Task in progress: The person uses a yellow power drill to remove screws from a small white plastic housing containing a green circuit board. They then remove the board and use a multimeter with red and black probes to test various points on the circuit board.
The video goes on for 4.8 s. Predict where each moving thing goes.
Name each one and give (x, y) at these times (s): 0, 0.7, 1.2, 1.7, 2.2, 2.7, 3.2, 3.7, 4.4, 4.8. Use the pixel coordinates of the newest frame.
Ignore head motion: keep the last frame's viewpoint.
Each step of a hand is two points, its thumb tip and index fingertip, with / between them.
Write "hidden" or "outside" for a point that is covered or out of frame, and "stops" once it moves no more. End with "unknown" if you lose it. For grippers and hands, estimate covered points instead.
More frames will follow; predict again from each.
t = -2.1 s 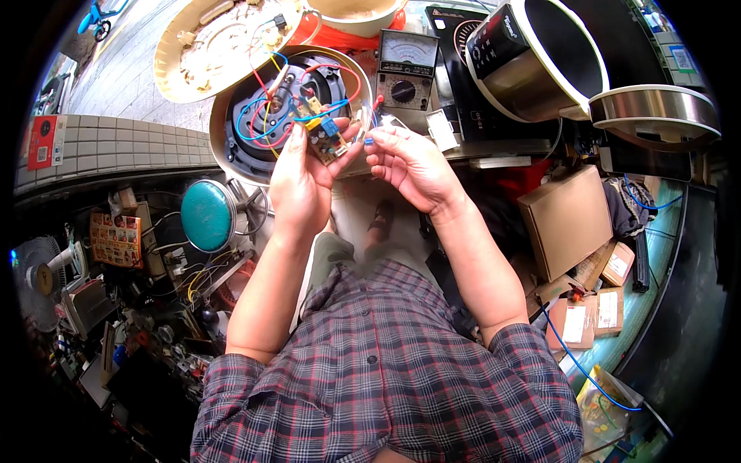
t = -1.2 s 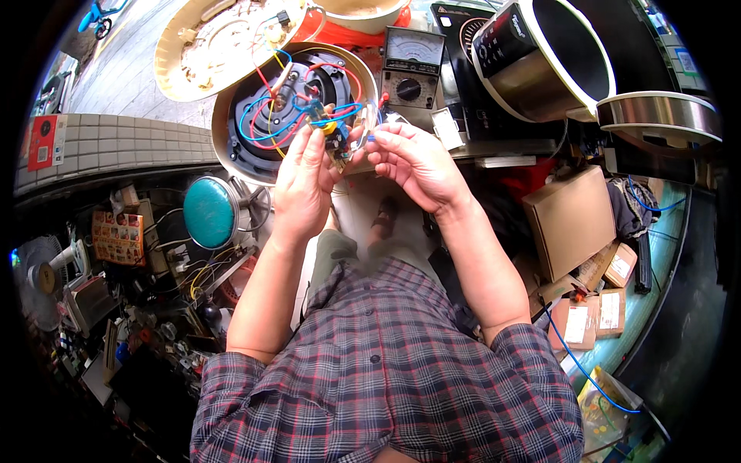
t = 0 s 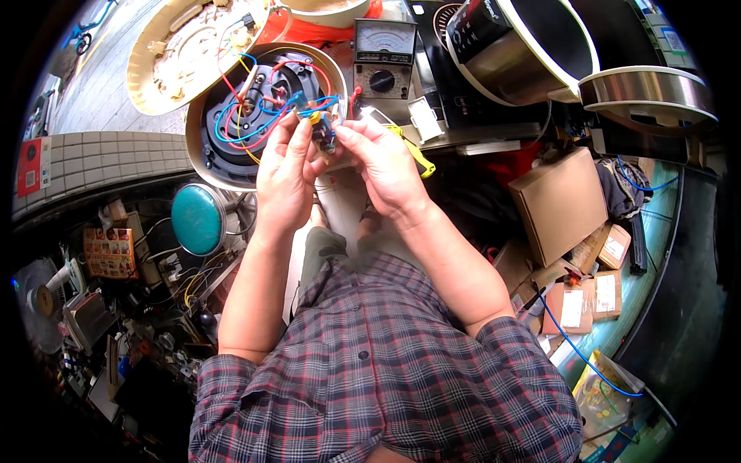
green circuit board: (323, 130) (339, 123) (357, 122) (354, 122) (356, 124) (359, 128) (357, 127) (357, 124) stops
left hand: (302, 122)/(309, 108) (340, 111)/(332, 103) (341, 105)/(342, 101) (337, 135)/(331, 103) (334, 163)/(337, 145) (344, 159)/(356, 153) (342, 157)/(354, 153) (340, 155)/(353, 149) stops
right hand: (344, 130)/(332, 129) (358, 127)/(348, 129) (377, 141)/(368, 130) (377, 135)/(367, 128) (378, 138)/(369, 132) (380, 142)/(367, 135) (380, 145)/(370, 137) (383, 138)/(368, 131) stops

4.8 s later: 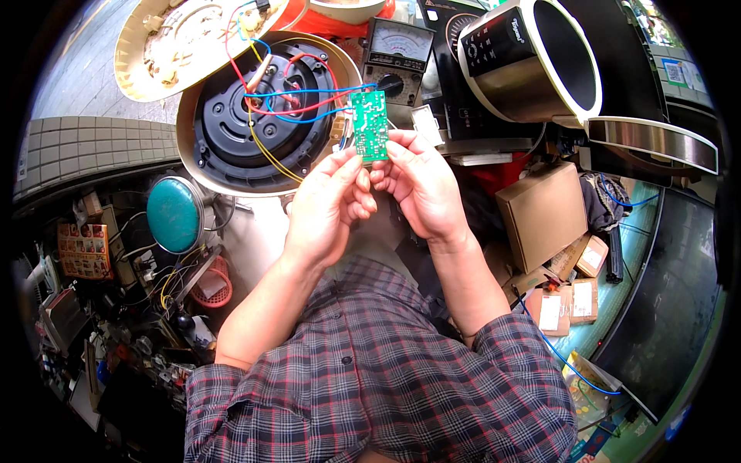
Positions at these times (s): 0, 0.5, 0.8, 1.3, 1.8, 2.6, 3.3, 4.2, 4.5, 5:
left hand: (349, 160)/(361, 154) (348, 159)/(360, 150) (348, 157)/(361, 149) (347, 156)/(362, 151) (347, 154)/(361, 160) (351, 153)/(361, 156) (357, 169)/(353, 151) (353, 184)/(330, 151) (340, 212)/(324, 177) (333, 241)/(321, 221)
right hand: (398, 144)/(383, 136) (394, 146)/(382, 137) (393, 145)/(380, 136) (395, 143)/(382, 135) (397, 142)/(383, 133) (394, 140)/(381, 132) (384, 140)/(376, 137) (376, 148)/(370, 157) (368, 198)/(364, 205) (340, 193)/(341, 184)

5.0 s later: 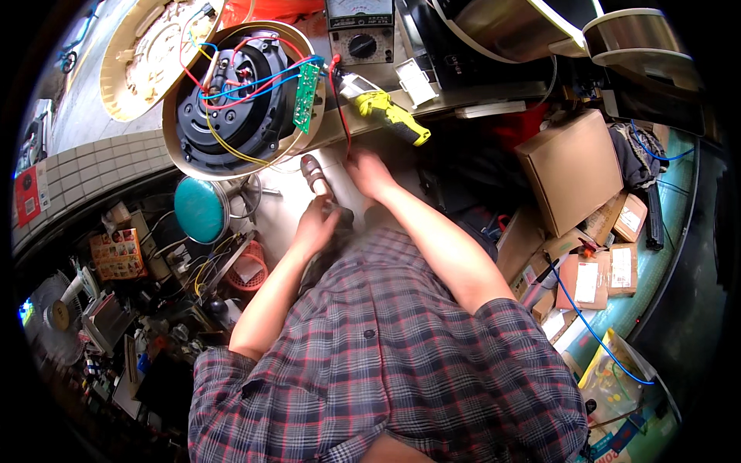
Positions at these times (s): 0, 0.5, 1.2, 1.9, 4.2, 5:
green circuit board: (306, 96) (306, 96) (306, 96) (304, 99) (345, 48) (347, 49)
red multimeter probe: hidden hidden (526, 197) (404, 146) (438, 115) (441, 106)
black multimeter probe: hidden hidden hidden (400, 130) (452, 82) (455, 77)
left hand: (342, 214)/(330, 195) (375, 216)/(378, 232) (290, 239)/(285, 277) (319, 125)/(286, 84) (345, 45)/(353, 49) (347, 47)/(358, 49)
right hand: (344, 164)/(346, 156) (374, 223)/(367, 207) (531, 178)/(528, 180) (463, 119)/(433, 124) (423, 65)/(407, 55) (425, 56)/(418, 40)

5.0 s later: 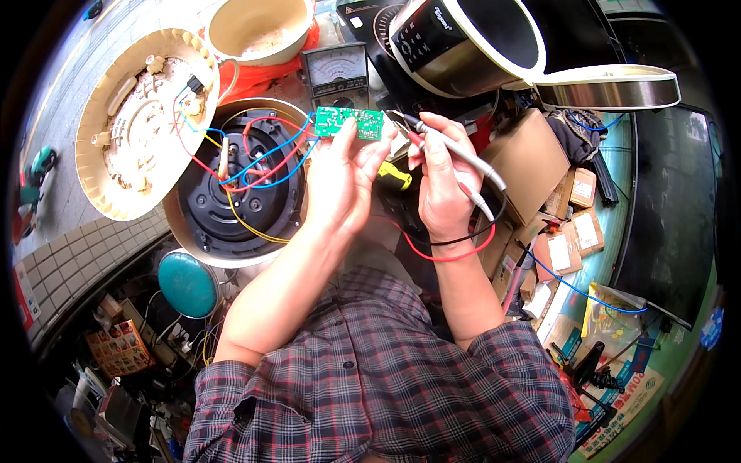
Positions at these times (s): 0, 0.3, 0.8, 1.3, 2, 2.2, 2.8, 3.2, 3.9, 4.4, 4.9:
red multimeter probe: (449, 174) (444, 180) (439, 178) (438, 175) (433, 175) stops
black multimeter probe: (456, 149) (457, 150) (451, 147) (447, 144) (442, 144) (440, 144) (439, 144) stops
right hand: (432, 134)/(423, 119) (421, 138)/(411, 131) (416, 136)/(406, 130) (414, 135)/(403, 130) (406, 134)/(400, 132) (402, 134)/(398, 130) stops

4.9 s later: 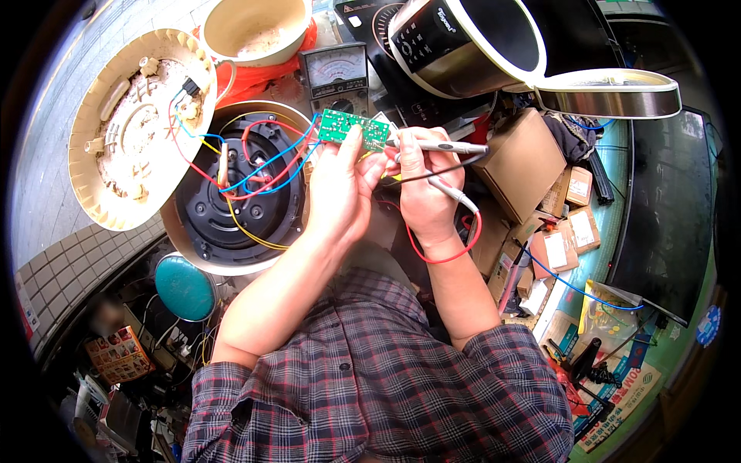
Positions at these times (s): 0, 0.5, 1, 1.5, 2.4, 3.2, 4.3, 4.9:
green circuit board: (354, 130) (354, 129) (354, 129) (354, 130) (353, 130) (342, 127) stops
red multimeter probe: (435, 181) (435, 181) (435, 181) (434, 179) (432, 178) (422, 177) (419, 166) (421, 161)
black multimeter probe: (440, 145) (440, 145) (439, 144) (438, 143) (436, 142) (420, 136) (419, 127) (423, 128)
left hand: (353, 132)/(358, 128) (354, 131)/(358, 128) (355, 132)/(357, 126) (354, 129)/(358, 125) (355, 134)/(357, 128) (344, 127)/(348, 128) stops

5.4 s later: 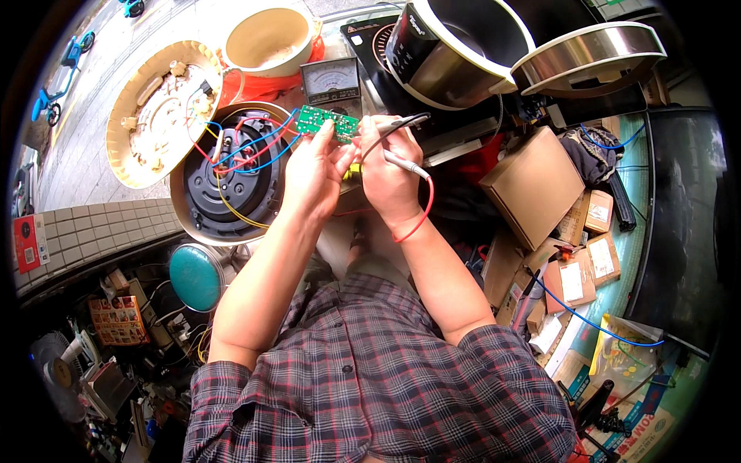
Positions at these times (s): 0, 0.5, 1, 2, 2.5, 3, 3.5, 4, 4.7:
red multimeter probe: (395, 160) (404, 157) (403, 210) (391, 240) (398, 203) (415, 179) (410, 183) (409, 177) (399, 178)
black multimeter probe: (395, 125) (404, 124) (399, 199) (364, 190) (388, 182) (411, 155) (408, 156) (418, 150) (409, 153)
left hand: (327, 124)/(334, 124) (328, 125)/(335, 126) (326, 128)/(335, 131) (308, 119)/(330, 126) (320, 123)/(335, 128) (329, 125)/(331, 127) stops
right hand: (366, 125)/(364, 130) (378, 126)/(370, 125) (375, 187)/(373, 171) (362, 212)/(345, 203) (376, 184)/(367, 171) (407, 151)/(392, 139) (385, 151)/(386, 132) (395, 141)/(387, 135) (385, 143)/(377, 136)

